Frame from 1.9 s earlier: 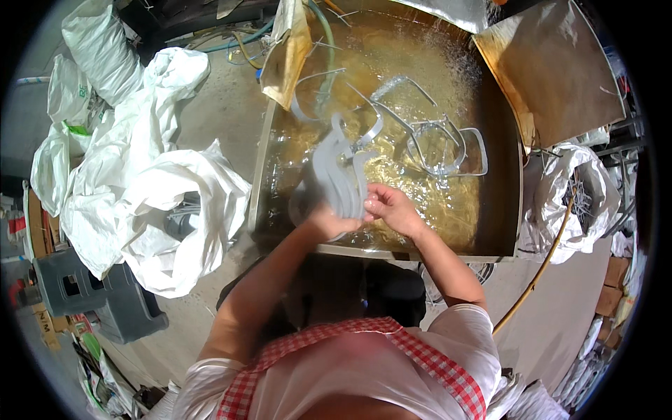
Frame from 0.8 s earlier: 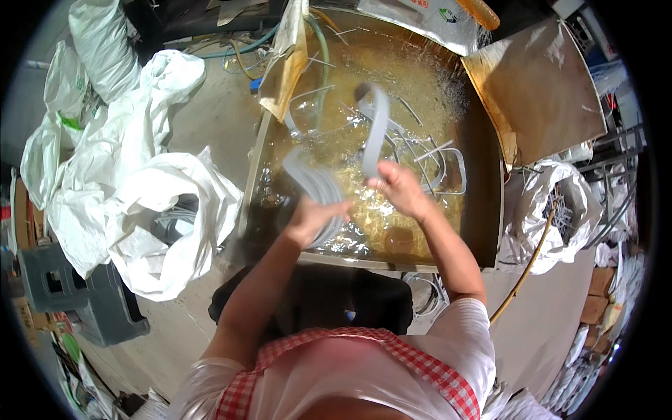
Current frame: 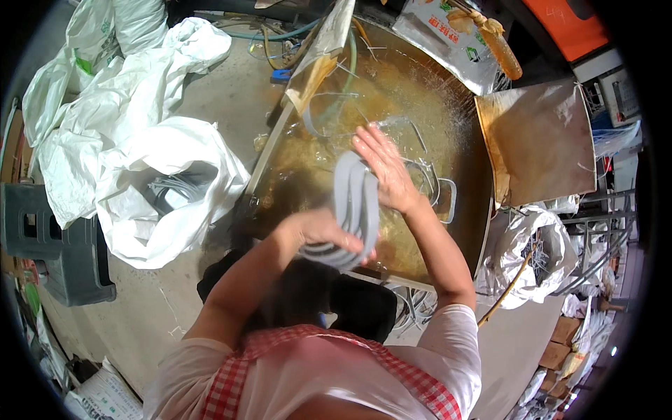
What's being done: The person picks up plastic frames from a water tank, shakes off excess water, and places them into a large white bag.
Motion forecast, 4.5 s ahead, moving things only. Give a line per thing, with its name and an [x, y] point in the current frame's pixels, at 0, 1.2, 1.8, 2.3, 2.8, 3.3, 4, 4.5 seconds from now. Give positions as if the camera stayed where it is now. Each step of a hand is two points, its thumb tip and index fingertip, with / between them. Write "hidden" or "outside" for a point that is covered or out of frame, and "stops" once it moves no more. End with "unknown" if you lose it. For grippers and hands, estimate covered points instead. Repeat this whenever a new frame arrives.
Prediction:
bunch of gray curved plastic frames: [351, 210] [366, 160] [341, 134] [338, 151] [337, 198] [310, 195] [298, 211] [299, 211]
thin gray plastic runner scraps: hidden [400, 243] [373, 212] [429, 229] [545, 250] hidden hidden hidden
left hand: [357, 237]/[376, 217] [343, 191]/[326, 153] [317, 168]/[305, 149] [317, 173]/[309, 147] [317, 214]/[330, 202] [298, 222]/[298, 210] [282, 233]/[287, 214] [282, 233]/[286, 215]
right hand: [364, 176]/[364, 140] [384, 168]/[383, 166] [383, 193]/[364, 169] [430, 230]/[425, 224] [537, 249]/[552, 248] [496, 235]/[504, 236] [501, 208]/[506, 207] [522, 227]/[524, 226]

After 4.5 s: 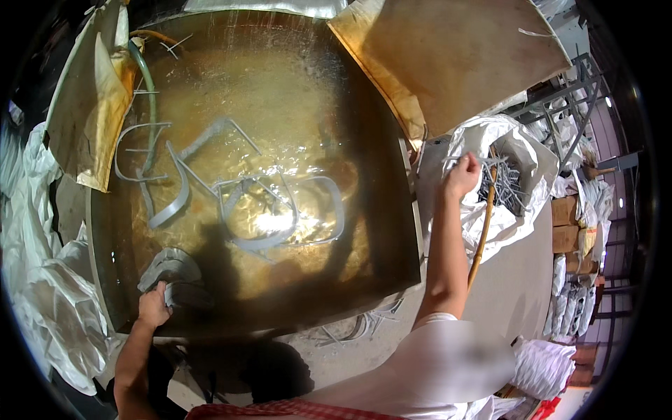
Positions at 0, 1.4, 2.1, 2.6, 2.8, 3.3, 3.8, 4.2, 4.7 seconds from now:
bunch of gray curved plastic frames: [174, 277] [173, 277] [179, 270] [178, 272] [175, 271] [177, 277] [187, 284] stops
gray plastic frame with runner: [258, 214] [258, 214] [258, 214] [272, 221] [255, 223] [302, 246] [325, 240] stops
gray curved plastic frame: [168, 197] [168, 197] [168, 197] [168, 197] [168, 197] [168, 197] [153, 218] [155, 223] [141, 226]
left hand: [170, 309]/[162, 290] [173, 308]/[168, 288] [178, 293]/[179, 279] [184, 293]/[179, 277] [182, 294]/[176, 278] [178, 287]/[177, 277] [176, 290]/[164, 266] [147, 247]/[137, 224] [148, 245]/[146, 245]
right hand: [466, 156]/[468, 153] [447, 170]/[449, 166] [242, 257]/[239, 248] [300, 230]/[313, 222] [299, 212]/[301, 198] [319, 223]/[321, 206] [159, 213]/[179, 201] [179, 207]/[178, 202] [175, 151]/[179, 156]

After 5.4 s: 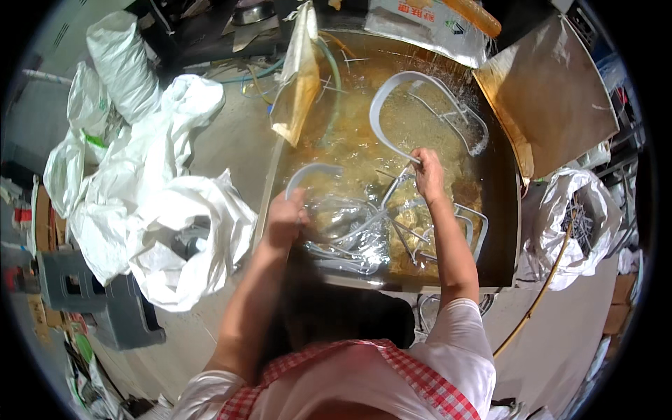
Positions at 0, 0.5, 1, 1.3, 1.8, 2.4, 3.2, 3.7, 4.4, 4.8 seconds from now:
bunch of gray curved plastic frames: [346, 239] [346, 239] [346, 239] [346, 239] [346, 239] [354, 241] [349, 234] [311, 212] [341, 235] [315, 240]
gray curved plastic frame: [313, 181] [315, 190] [308, 179] [343, 199] [350, 152] [354, 147] stops
gray curved plastic frame: [402, 110] [330, 181] [321, 193] [352, 206] [355, 162] [356, 150] stops
left hand: [297, 187]/[303, 191] [293, 183]/[313, 182] [288, 187]/[303, 181] [304, 194]/[319, 181] [328, 161]/[333, 160] [364, 235]/[362, 235] [377, 245]/[371, 230] [340, 231]/[346, 212] [355, 267]/[384, 249] [339, 254]/[371, 256]
right hand: [417, 161]/[414, 156] [395, 214]/[384, 207] [386, 241]/[370, 203] [413, 228]/[415, 221] [598, 232]/[611, 236] [382, 242]/[392, 247] [371, 219]/[361, 223] [362, 226]/[364, 185] [353, 188]/[334, 159] [361, 176]/[349, 161]

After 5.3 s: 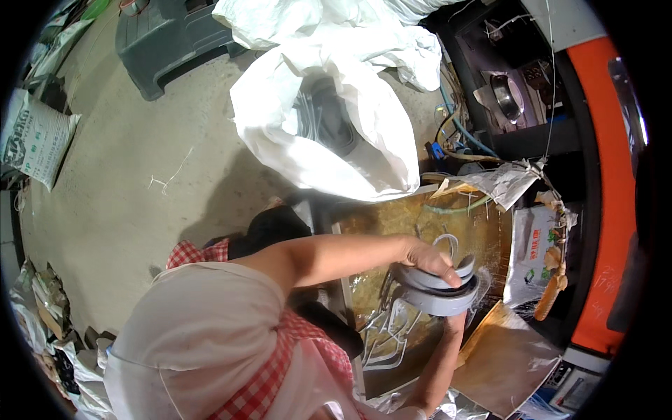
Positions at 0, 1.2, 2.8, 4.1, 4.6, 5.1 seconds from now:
bunch of gray curved plastic frames: [439, 286] [330, 141] [333, 128] hidden hidden hidden
large white woven bag: [326, 121] [328, 137] [337, 129] [393, 154] hidden hidden
left hand: [456, 284]/[455, 291] [298, 135]/[295, 140] [331, 37]/[361, 8] [415, 90]/[414, 95] [430, 285]/[427, 286] [138, 347]/[153, 354]
right hand: [447, 286]/[455, 272] [406, 138]/[412, 130] [387, 196]/[397, 188] [272, 396]/[266, 391] [80, 241]/[80, 230] [34, 214]/[37, 211]

